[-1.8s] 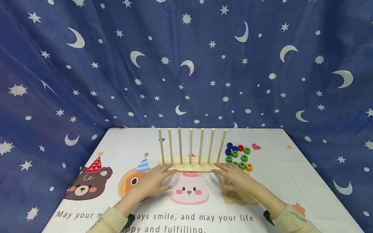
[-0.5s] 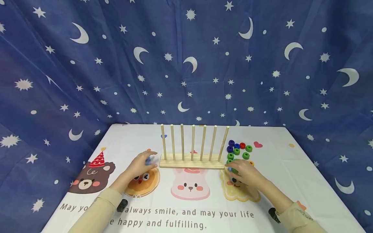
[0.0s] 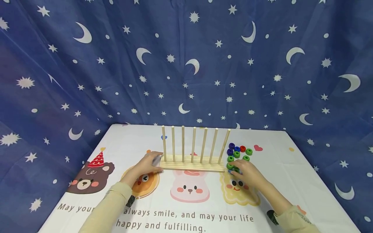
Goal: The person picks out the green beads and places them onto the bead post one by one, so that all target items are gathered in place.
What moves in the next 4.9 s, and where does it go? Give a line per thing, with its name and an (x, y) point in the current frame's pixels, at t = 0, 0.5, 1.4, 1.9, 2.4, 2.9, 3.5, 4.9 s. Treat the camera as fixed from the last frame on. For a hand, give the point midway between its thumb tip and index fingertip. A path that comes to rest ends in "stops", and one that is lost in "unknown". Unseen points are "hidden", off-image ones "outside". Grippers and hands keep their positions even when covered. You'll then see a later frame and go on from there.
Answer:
green bead: hidden (235, 172) (235, 172) (235, 172) (236, 172) (236, 172) (235, 172) (218, 165)
right hand: (229, 169) (233, 170) (235, 172) (236, 173) (235, 173) (234, 173) (234, 173) (216, 165)

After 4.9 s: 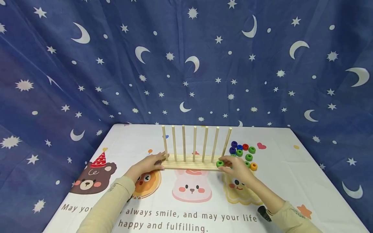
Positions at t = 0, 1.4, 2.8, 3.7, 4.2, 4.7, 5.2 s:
green bead: (220, 164) (197, 151) (180, 129) (173, 123) (173, 124) (172, 125) (175, 159)
right hand: (218, 165) (196, 151) (178, 129) (171, 124) stops

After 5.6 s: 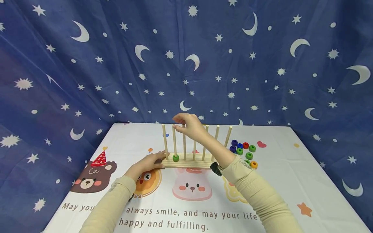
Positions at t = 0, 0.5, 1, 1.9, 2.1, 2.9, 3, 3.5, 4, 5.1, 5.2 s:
right hand: (172, 123) (174, 123) (179, 132) (194, 144) (199, 145) (219, 148) (222, 146) (234, 141) (243, 138) (250, 144) (251, 144)

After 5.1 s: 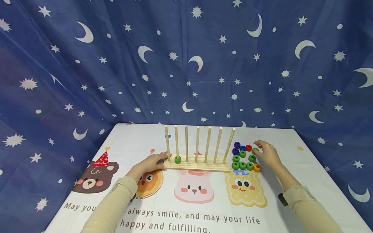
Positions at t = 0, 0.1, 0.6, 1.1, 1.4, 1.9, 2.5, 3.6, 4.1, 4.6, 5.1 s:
green bead: (255, 151) (255, 151) (255, 151) (255, 151) (255, 150) (256, 150) (258, 149) (257, 143) (253, 139) (250, 136) (247, 130)
right hand: (253, 146) (254, 146) (254, 148) (255, 150) (254, 151) (256, 151) (257, 149) (255, 142) (252, 139) (248, 135) (245, 129)

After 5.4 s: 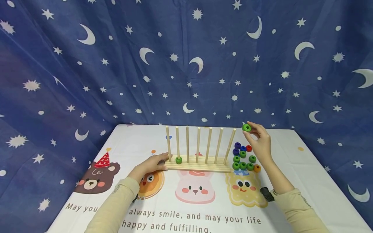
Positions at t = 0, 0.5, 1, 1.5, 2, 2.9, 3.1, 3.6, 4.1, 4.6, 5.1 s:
green bead: (247, 127) (244, 124) (237, 122) (226, 118) (207, 119) (184, 122) (183, 121) (178, 124) (180, 155) stops
right hand: (245, 127) (242, 125) (235, 123) (224, 119) (204, 120) (182, 123) (179, 123) (175, 125) (175, 126) (176, 125) (180, 122)

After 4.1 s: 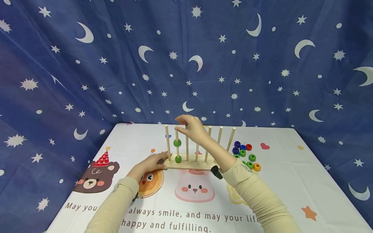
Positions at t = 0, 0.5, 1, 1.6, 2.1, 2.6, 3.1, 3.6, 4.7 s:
right hand: (174, 125) (176, 124) (180, 121) (186, 120) (195, 122) (215, 115) (234, 113) (250, 131) (253, 154)

